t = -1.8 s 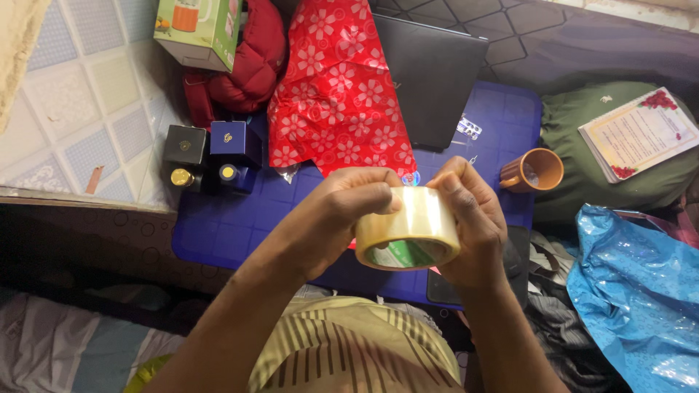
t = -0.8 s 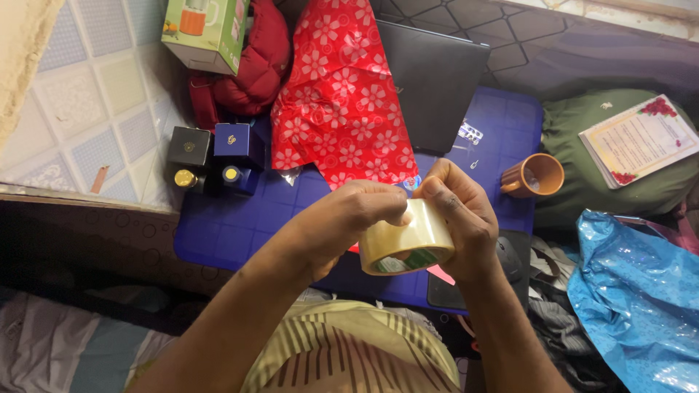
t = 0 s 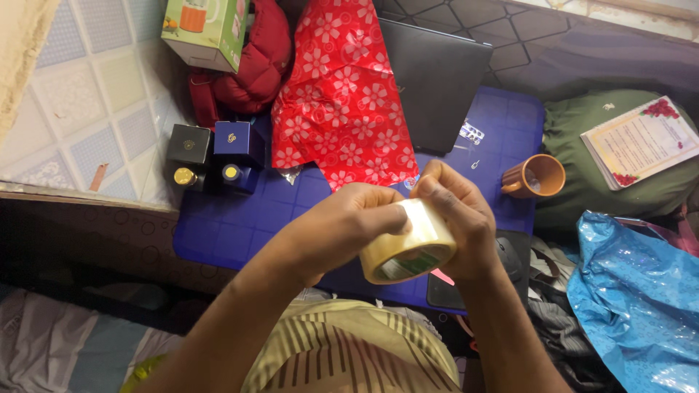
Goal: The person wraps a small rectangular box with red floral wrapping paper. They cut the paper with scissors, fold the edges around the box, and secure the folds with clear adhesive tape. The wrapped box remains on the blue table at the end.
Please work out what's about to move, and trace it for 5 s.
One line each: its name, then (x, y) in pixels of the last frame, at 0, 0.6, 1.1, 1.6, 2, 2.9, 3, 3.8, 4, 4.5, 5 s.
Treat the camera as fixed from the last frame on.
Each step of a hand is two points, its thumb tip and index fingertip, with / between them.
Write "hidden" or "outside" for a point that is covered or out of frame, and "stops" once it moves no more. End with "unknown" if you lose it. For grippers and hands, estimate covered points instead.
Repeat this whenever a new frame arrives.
roll of clear adhesive tape: (407, 241) (412, 253) (419, 261) (413, 268) (419, 265) (394, 246) (392, 243) (398, 258) (399, 259) (398, 258) (390, 246)
left hand: (407, 217)/(416, 232) (400, 225)/(414, 243) (438, 327)/(417, 234) (445, 317)/(409, 266) (423, 294)/(387, 255) (377, 233)/(350, 220) (375, 229)/(344, 216) (383, 243)/(388, 239) (385, 244)/(385, 244) (385, 248)/(381, 251) (356, 220)/(343, 218)
right hand: (434, 181)/(428, 198) (435, 186)/(429, 203) (440, 188)/(432, 211) (424, 193)/(420, 220) (429, 192)/(425, 207) (457, 216)/(433, 199) (460, 229)/(435, 198) (457, 234)/(436, 213) (460, 235)/(439, 219) (459, 246)/(431, 243) (452, 264)/(434, 220)

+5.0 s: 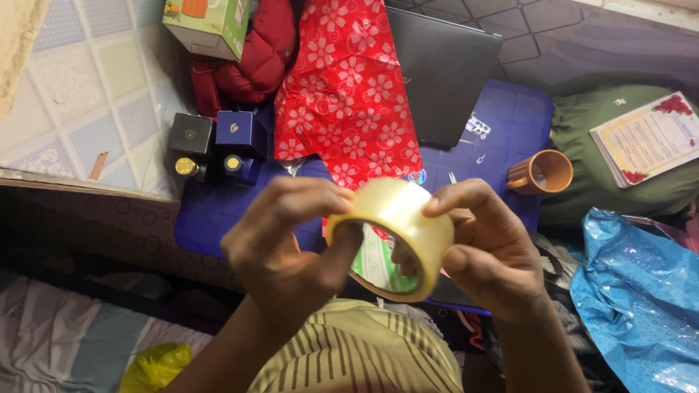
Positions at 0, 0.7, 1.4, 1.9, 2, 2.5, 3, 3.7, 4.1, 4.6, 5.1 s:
roll of clear adhesive tape: (391, 239) (380, 231) (384, 244) (381, 247) (379, 247) (377, 253) (390, 248) (391, 245) (390, 248) (388, 240) (386, 239)
left hand: (357, 212)/(343, 209) (349, 208)/(325, 203) (360, 215)/(359, 196) (349, 224)/(357, 198) (344, 224)/(356, 200) (340, 227)/(350, 203) (355, 224)/(352, 208) (360, 225)/(351, 213) (359, 230)/(354, 216) (363, 233)/(357, 226) (358, 243)/(356, 230)
right hand: (454, 258)/(437, 213) (421, 253)/(420, 199) (432, 258)/(425, 218) (430, 263)/(426, 217) (425, 264)/(419, 211) (407, 284)/(420, 222) (382, 286)/(431, 218) (396, 278)/(446, 218) (388, 280)/(434, 223) (375, 261)/(429, 217) (362, 268)/(432, 215)

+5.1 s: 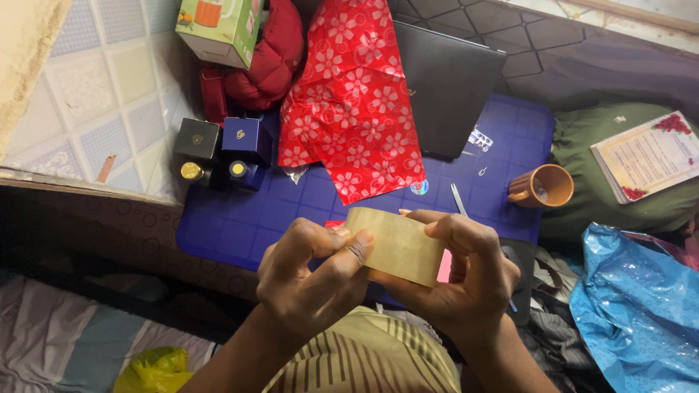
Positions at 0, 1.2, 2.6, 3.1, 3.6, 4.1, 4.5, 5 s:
roll of clear adhesive tape: (393, 247) (412, 257) (416, 255) (419, 257) (416, 250) (414, 243) stops
left hand: (365, 250)/(364, 237) (412, 238)/(410, 228) (404, 230)/(411, 223) (405, 234)/(414, 216) (406, 227)/(405, 197) (407, 226)/(397, 184) (415, 233)/(399, 186) (409, 231)/(399, 196)
right hand: (369, 275)/(439, 224) (375, 276)/(456, 232) (385, 276)/(436, 229) (386, 279)/(439, 237) (390, 282)/(442, 244) (401, 236)/(428, 234) (401, 233)/(431, 223) (401, 223)/(438, 227)

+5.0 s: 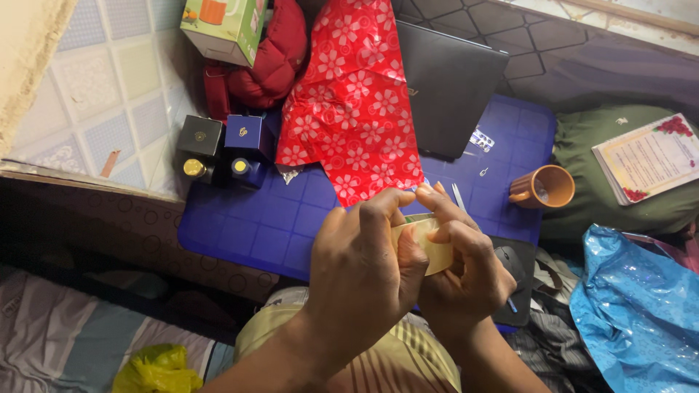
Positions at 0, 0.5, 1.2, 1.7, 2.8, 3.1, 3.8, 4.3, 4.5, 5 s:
roll of clear adhesive tape: (424, 245) (416, 234) (432, 243) (425, 246) (428, 239) (429, 233) stops
left hand: (414, 232)/(406, 196) (384, 207)/(385, 190) (399, 225)/(396, 214) (401, 231)/(391, 215) (398, 213)/(390, 207) (393, 210)/(388, 203) (399, 215)/(395, 204) (396, 217)/(393, 207) (401, 220)/(387, 201) (395, 222)/(394, 208)
right hand: (407, 224)/(443, 228) (408, 236)/(458, 212) (408, 237)/(462, 226) (407, 242)/(457, 229) (408, 232)/(460, 228) (410, 226)/(467, 224) (407, 224)/(463, 219) stops

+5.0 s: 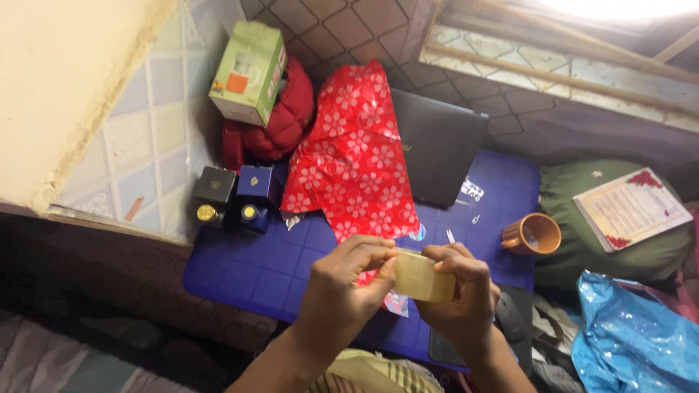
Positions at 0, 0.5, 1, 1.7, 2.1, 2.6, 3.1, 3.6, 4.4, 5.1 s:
roll of clear adhesive tape: (421, 275) (425, 273) (426, 270) (423, 272) (396, 284) (380, 317) (367, 334) (364, 359) (358, 370) (355, 365)
metal tweezers: (450, 236) (450, 236) (450, 236) (450, 236) (450, 236) (462, 268) (443, 302) (425, 338) (420, 364) (421, 368)
left hand: (392, 267)/(390, 254) (397, 259)/(391, 248) (396, 260)/(395, 244) (396, 264)/(389, 253) (404, 298)/(395, 261) (377, 293)/(387, 272) (382, 305)/(396, 287) (367, 328)/(404, 317) (363, 343)/(403, 336) (370, 343)/(398, 331)
right hand: (403, 270)/(446, 263) (403, 269)/(450, 261) (404, 266)/(456, 256) (403, 270)/(449, 255) (445, 291)/(435, 251) (456, 272)/(464, 267) (447, 323)/(419, 306) (435, 333)/(436, 346) (426, 358)/(428, 368) (433, 360)/(431, 373)

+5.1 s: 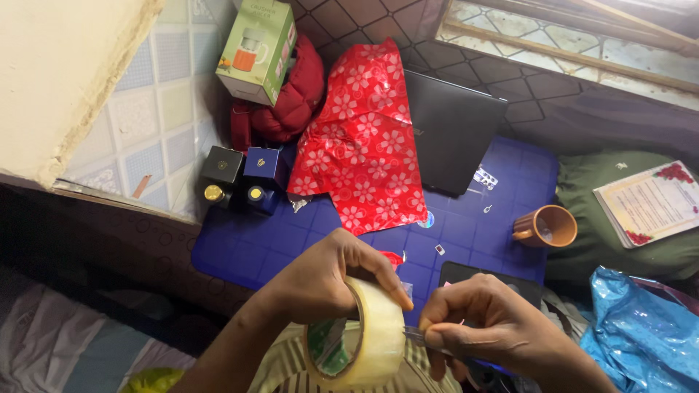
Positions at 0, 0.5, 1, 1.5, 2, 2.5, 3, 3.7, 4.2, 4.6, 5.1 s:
roll of clear adhesive tape: (356, 334) (368, 316) (367, 302) (361, 291) (357, 287) (361, 291) (356, 279) (354, 277) (362, 309) (368, 296) (388, 288)
metal tweezers: (422, 336) (480, 292) (447, 292) (447, 291) (447, 289) (432, 290) (433, 295) (446, 297) (448, 277) (445, 279) (449, 288)
left hand: (371, 313)/(401, 303) (363, 287)/(405, 274) (372, 278)/(398, 258) (360, 264)/(384, 244) (361, 267)/(381, 246) (357, 264)/(381, 246) (346, 253)/(368, 233) (349, 248)/(367, 232) (373, 288)/(385, 301) (372, 272)/(376, 256) (378, 277)/(361, 242)
right hand: (434, 334)/(432, 347) (417, 310)/(415, 276) (409, 285)/(409, 278) (415, 290)/(414, 290) (397, 289)/(396, 268) (405, 272)/(403, 270) (408, 281)/(406, 280) (403, 275)/(415, 273) (405, 280)/(410, 276) (402, 278)/(408, 268) (394, 309)/(435, 262)

